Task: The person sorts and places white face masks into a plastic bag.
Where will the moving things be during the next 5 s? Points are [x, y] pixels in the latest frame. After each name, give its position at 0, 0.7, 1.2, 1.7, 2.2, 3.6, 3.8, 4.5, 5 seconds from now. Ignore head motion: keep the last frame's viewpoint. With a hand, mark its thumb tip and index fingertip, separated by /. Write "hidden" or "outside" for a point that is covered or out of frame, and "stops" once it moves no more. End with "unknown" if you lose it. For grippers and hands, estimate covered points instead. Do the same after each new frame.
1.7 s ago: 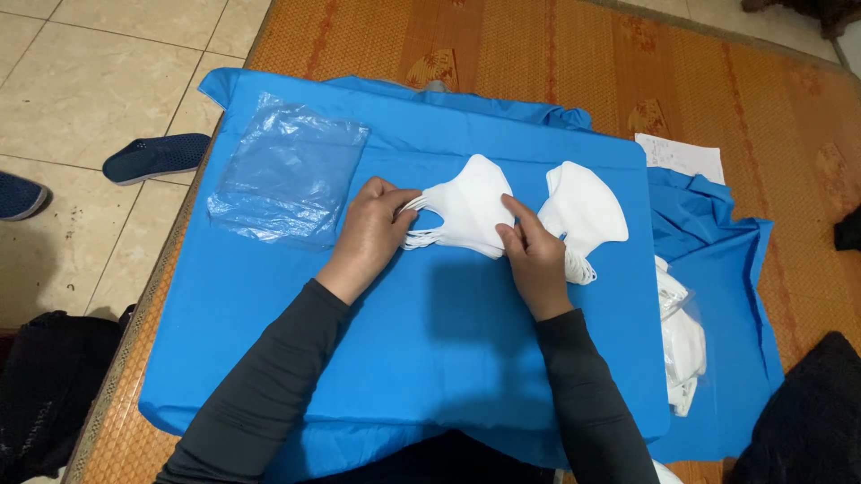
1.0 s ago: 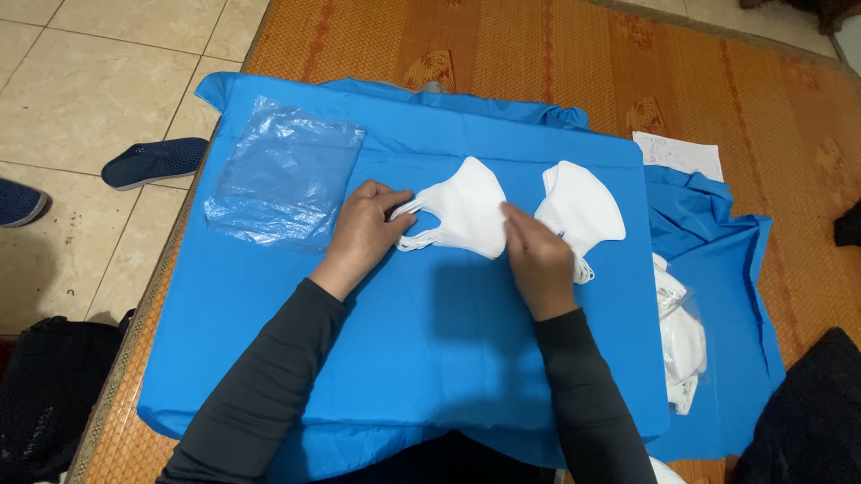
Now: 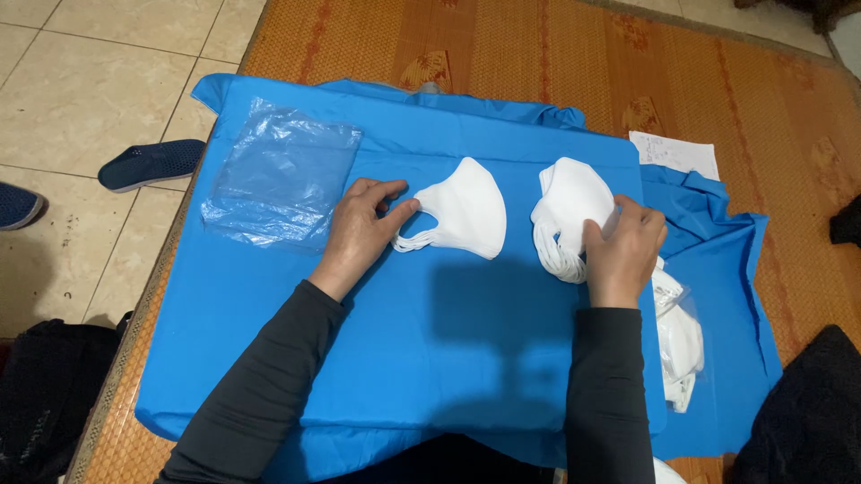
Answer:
white face mask: [577, 203] [524, 188] [469, 198] [461, 205] [464, 207] [464, 207] [464, 207] [464, 207] hidden
white face mask: hidden hidden [577, 205] [577, 205] [577, 205] [571, 204] [576, 203] [479, 194] [462, 201]
left hand: [418, 207]/[405, 187] [450, 235]/[435, 171] [406, 202]/[410, 180] [407, 219]/[413, 198] [409, 219]/[407, 193] [413, 201]/[403, 186] [415, 203]/[405, 184] [405, 195]/[409, 168] [410, 218]/[411, 192]
right hand: [589, 227]/[618, 199] [560, 219]/[575, 185] [505, 221]/[512, 192] [495, 226]/[486, 207] [499, 225]/[495, 206] [582, 231]/[611, 192] [610, 217]/[619, 207] [514, 221]/[528, 182] [492, 220]/[489, 199]

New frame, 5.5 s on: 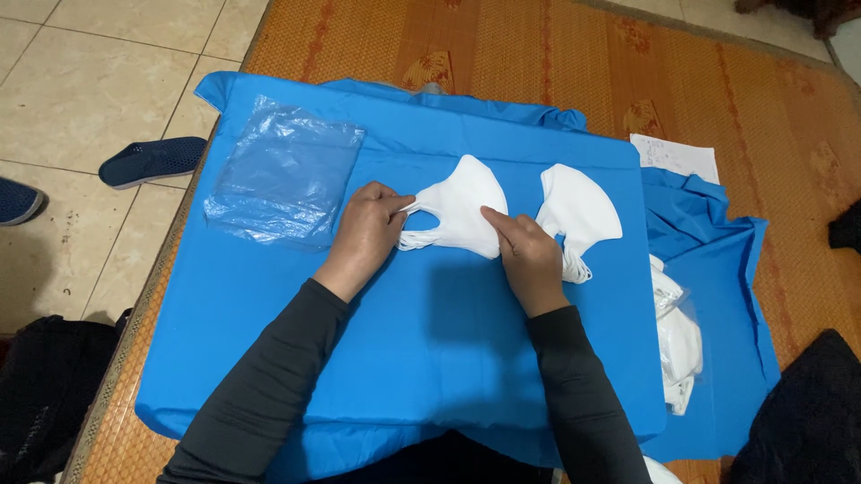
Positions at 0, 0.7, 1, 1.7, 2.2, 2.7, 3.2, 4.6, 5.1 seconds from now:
white face mask: [580, 206] [580, 206] [580, 206] [579, 204] [501, 189] [468, 200] [464, 204] [469, 210] [469, 210]
left hand: [406, 215]/[412, 198] [418, 203]/[409, 186] [417, 198]/[409, 187] [417, 200]/[409, 182] [454, 239]/[432, 164] [411, 205]/[414, 183] [408, 217]/[414, 198] [420, 215]/[408, 189] [431, 214]/[423, 182]
right hand: [497, 227]/[486, 208] [593, 222]/[623, 193] [582, 231]/[622, 206] [614, 213]/[618, 212] [537, 225]/[550, 188] [501, 226]/[512, 193] [497, 228]/[488, 208] [582, 233]/[618, 204] [603, 222]/[607, 211]

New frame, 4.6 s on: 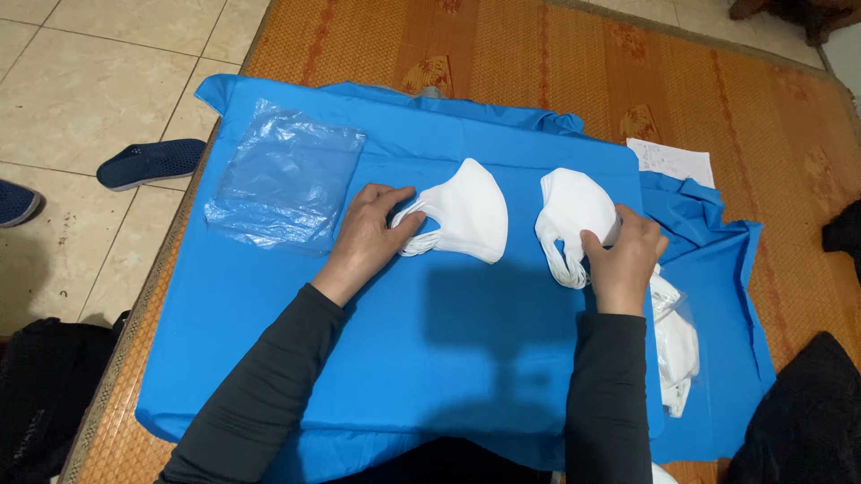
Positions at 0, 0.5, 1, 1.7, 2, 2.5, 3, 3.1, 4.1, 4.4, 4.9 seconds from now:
white face mask: [579, 210] [576, 197] [445, 206] [481, 201] [472, 205] stops
left hand: [423, 217]/[411, 192] [434, 217]/[426, 185] [425, 206]/[425, 171] [421, 201]/[425, 172] [415, 209]/[419, 187] [410, 219]/[419, 196] [412, 223]/[413, 194] [417, 223]/[411, 192] [423, 211]/[412, 186] [422, 210]/[412, 186] [433, 216]/[428, 182]
right hand: [583, 237]/[618, 209] [604, 226]/[608, 215] [530, 230]/[530, 201] [516, 229]/[531, 189] [507, 230]/[509, 200] [503, 232]/[489, 211] [506, 231]/[501, 209] [522, 226]/[521, 205] [588, 236]/[615, 203] [589, 236]/[614, 201] [612, 218]/[618, 210]

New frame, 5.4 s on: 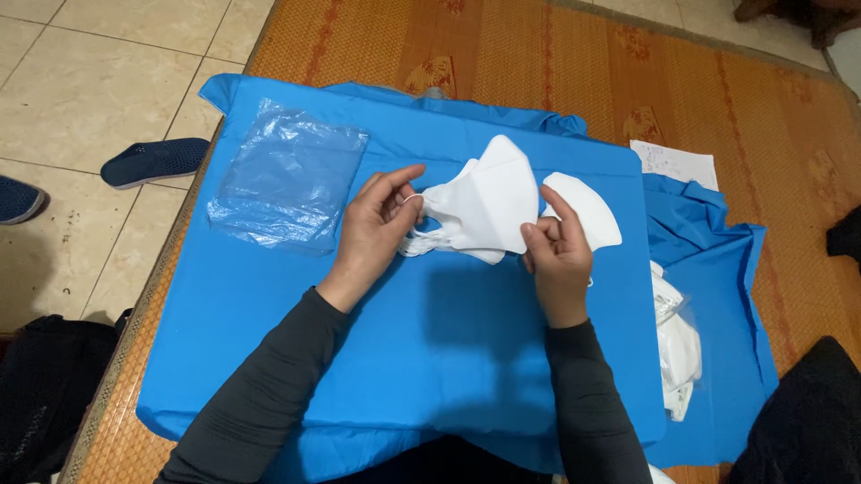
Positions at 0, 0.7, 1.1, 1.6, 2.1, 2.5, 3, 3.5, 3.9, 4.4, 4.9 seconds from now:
white face mask: [491, 199] [475, 202] [473, 205] [478, 208] [478, 208] [478, 208] [478, 208] [478, 208] [478, 208] hidden hidden
white face mask: [585, 210] [585, 210] [585, 210] [585, 210] [585, 210] [583, 209] [575, 218] [505, 205] [483, 200] [474, 204] [475, 207]
left hand: [422, 202]/[423, 169] [415, 221]/[420, 194] [407, 218]/[418, 201] [427, 216]/[417, 188] [427, 208]/[417, 189] [427, 208]/[417, 189] [430, 210]/[422, 186] [451, 227]/[446, 176] [417, 205]/[422, 185] [417, 219]/[422, 195] [410, 217]/[421, 201]
right hand: [526, 228]/[542, 191] [508, 223]/[506, 200] [504, 228]/[496, 209] [582, 220]/[595, 197] [590, 237]/[634, 200] [590, 235]/[619, 199] [614, 222]/[616, 214] [541, 231]/[547, 196] [515, 225]/[521, 195] [504, 227]/[496, 207] [505, 230]/[495, 210]

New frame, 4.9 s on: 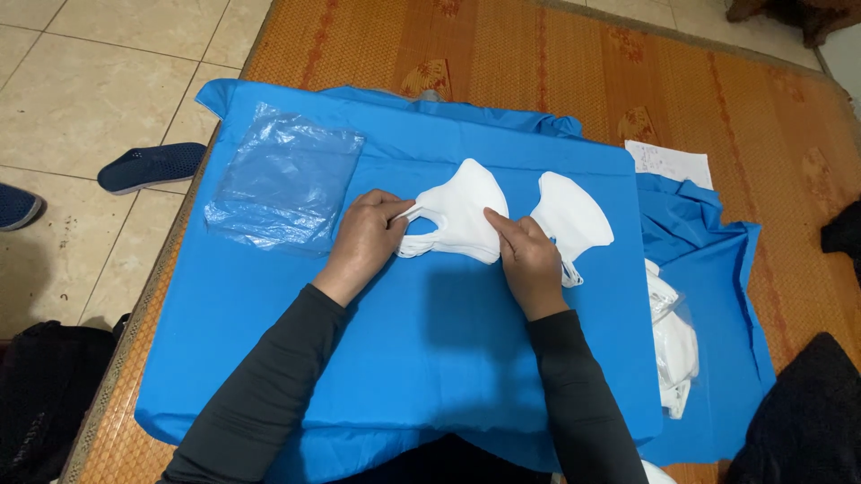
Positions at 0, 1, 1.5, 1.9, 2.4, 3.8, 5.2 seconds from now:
white face mask: [573, 215] [573, 215] [565, 209] [570, 203] [496, 199] [464, 206] [469, 210]
left hand: [402, 219]/[413, 203] [418, 216]/[409, 191] [419, 215]/[409, 191] [423, 216]/[410, 192] [440, 227]/[436, 178] [404, 221]/[413, 201] [416, 203]/[408, 188]
right hand: [498, 231]/[487, 210] [576, 234]/[612, 201] [576, 234]/[604, 199] [604, 216]/[609, 210] [533, 226]/[540, 192] [496, 227]/[491, 205] [581, 236]/[607, 202]

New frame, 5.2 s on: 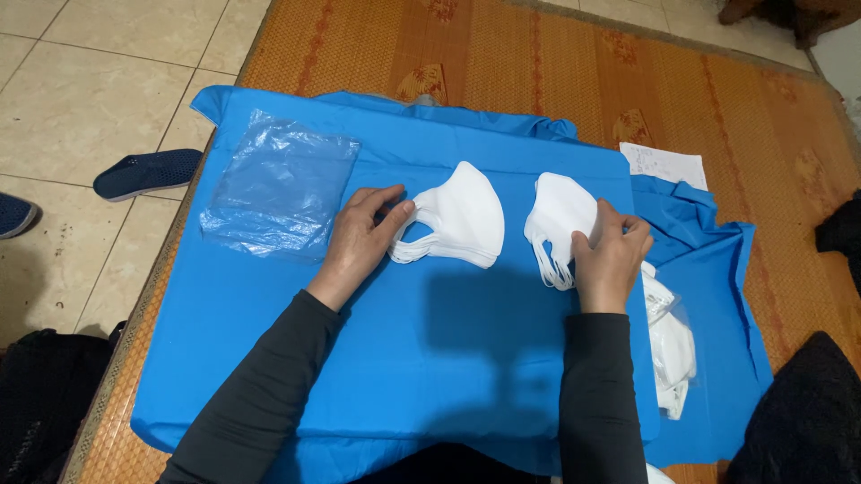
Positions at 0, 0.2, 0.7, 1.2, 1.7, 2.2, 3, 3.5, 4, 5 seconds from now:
white face mask: [562, 212] [561, 215] [559, 215] [561, 227] [545, 212] [486, 208] [458, 209] stops
white face mask: hidden hidden hidden hidden hidden [569, 219] [569, 219] [569, 219] [561, 221] [544, 222]
left hand: [411, 207]/[403, 192] [410, 207]/[403, 190] [422, 217]/[417, 187] [420, 218]/[417, 189] [446, 242]/[432, 182] [414, 215]/[419, 179] [405, 224]/[409, 203] [408, 223]/[404, 199] [410, 208]/[400, 192] [441, 241]/[434, 185]
right hand: [576, 238]/[601, 203] [594, 225]/[601, 215] [594, 226]/[602, 205] [591, 241]/[599, 228] [584, 229]/[595, 221] [527, 229]/[538, 197] [491, 224]/[489, 211] [511, 223]/[511, 209] [568, 243]/[606, 211] [584, 233]/[586, 221]

